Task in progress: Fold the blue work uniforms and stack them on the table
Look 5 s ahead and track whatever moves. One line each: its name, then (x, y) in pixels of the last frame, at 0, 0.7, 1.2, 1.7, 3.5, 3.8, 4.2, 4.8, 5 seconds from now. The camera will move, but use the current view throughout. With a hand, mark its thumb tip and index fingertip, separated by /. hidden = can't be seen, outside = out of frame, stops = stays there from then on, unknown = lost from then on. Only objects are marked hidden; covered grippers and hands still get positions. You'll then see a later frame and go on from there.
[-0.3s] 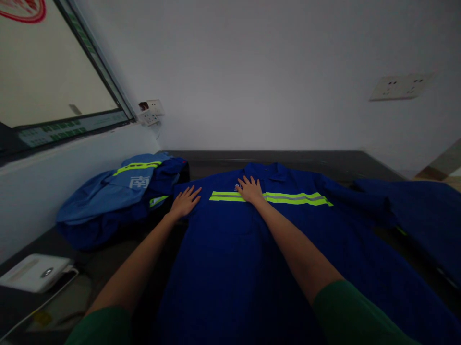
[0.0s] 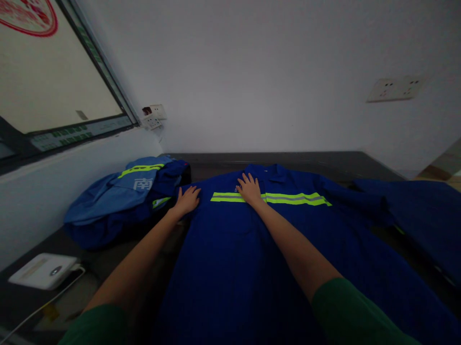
left hand: (199, 197)/(201, 189) (226, 182)/(224, 175) (214, 180)/(212, 175) (224, 180)/(228, 173) (304, 197)/(300, 188) stops
right hand: (237, 186)/(238, 180) (237, 182)/(238, 177) (234, 183)/(233, 176) (363, 186)/(364, 175) (391, 195)/(393, 182) (405, 215)/(391, 200) (399, 218)/(390, 208) (360, 192)/(359, 183) (345, 199)/(344, 191)

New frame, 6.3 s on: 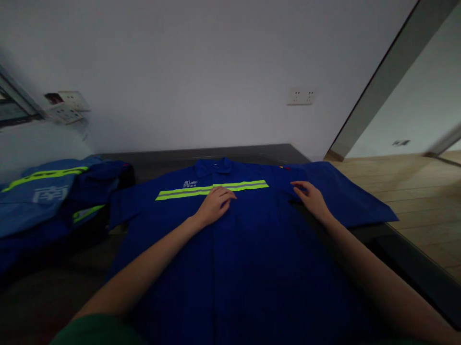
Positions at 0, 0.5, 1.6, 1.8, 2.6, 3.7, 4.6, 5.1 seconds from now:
blue short-sleeved work shirt with reflective stripe: (215, 230) (215, 230) (215, 250) (212, 253) (207, 288) (210, 294) (210, 251) (211, 243)
left hand: (228, 201)/(236, 200) outside outside outside outside outside outside/(249, 326) (232, 344)/(247, 316)
right hand: (293, 190)/(290, 187) (322, 310)/(313, 285) outside outside outside/(388, 323) outside (293, 204)/(288, 201) (298, 194)/(293, 192)

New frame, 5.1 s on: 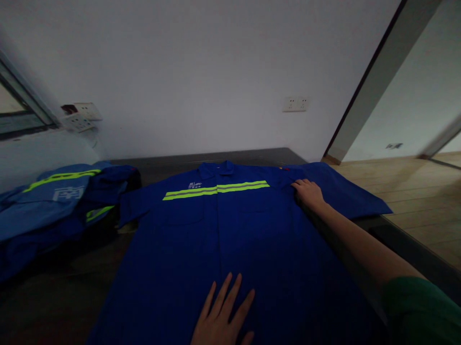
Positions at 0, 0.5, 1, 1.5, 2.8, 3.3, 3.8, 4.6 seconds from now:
right hand: (297, 189)/(292, 187) (303, 190)/(300, 188) (304, 191)/(300, 189) (300, 195)/(300, 195) (304, 188)/(301, 182) (300, 185)/(303, 183) (299, 185)/(300, 181) (303, 186)/(300, 180)

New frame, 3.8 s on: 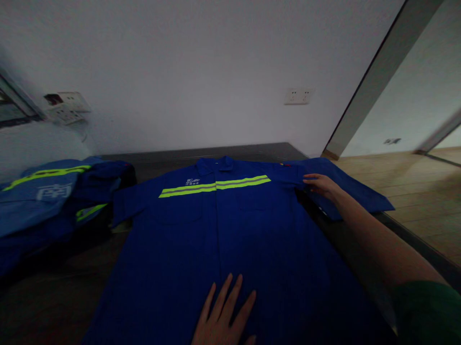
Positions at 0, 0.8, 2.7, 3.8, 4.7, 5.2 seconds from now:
blue short-sleeved work shirt with reflective stripe: (219, 227) (219, 228) (210, 241) (246, 231) (257, 266) (253, 305)
right hand: (302, 182)/(303, 178) (306, 183)/(303, 177) outside outside outside outside

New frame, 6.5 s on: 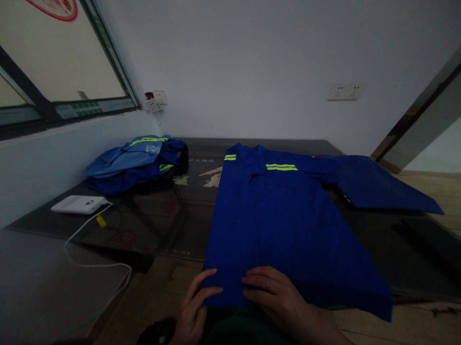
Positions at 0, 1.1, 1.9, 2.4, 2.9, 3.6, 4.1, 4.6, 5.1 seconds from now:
blue short-sleeved work shirt with reflective stripe: (271, 205) (268, 198) (269, 187) (269, 187) (269, 189) (268, 192) stops
left hand: (203, 301)/(220, 291) (205, 246)/(216, 246) (230, 142)/(234, 142) (237, 148)/(234, 152) (238, 147)/(235, 148) (244, 153)/(246, 151) (248, 154)/(246, 149) (245, 153)/(249, 152) (254, 177)/(248, 176)
right hand: (254, 296)/(243, 295) (259, 310)/(252, 315) (262, 160)/(264, 156) (262, 159)/(259, 154) (264, 166)/(260, 158) (267, 164)/(263, 160) (260, 170)/(258, 165) (261, 170)/(258, 165) (255, 175)/(250, 168)

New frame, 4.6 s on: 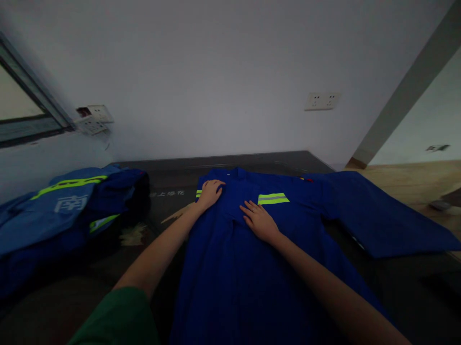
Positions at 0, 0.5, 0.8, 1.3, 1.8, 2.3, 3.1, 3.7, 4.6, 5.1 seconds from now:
left hand: (221, 188)/(226, 185) (235, 237)/(227, 233) (229, 234)/(227, 237) (228, 232)/(228, 230) (231, 231)/(232, 228) (230, 231)/(232, 224) (231, 231)/(233, 224) (230, 229)/(232, 226) (240, 238)/(231, 225) (229, 227)/(226, 229)
right hand: (245, 217)/(240, 206) (237, 230)/(229, 219) (234, 225)/(229, 222) (236, 223)/(232, 224) (237, 224)/(232, 223) (238, 226)/(234, 222) (238, 228)/(235, 227) (238, 232)/(235, 229) (241, 224)/(235, 220) (240, 228)/(231, 224)

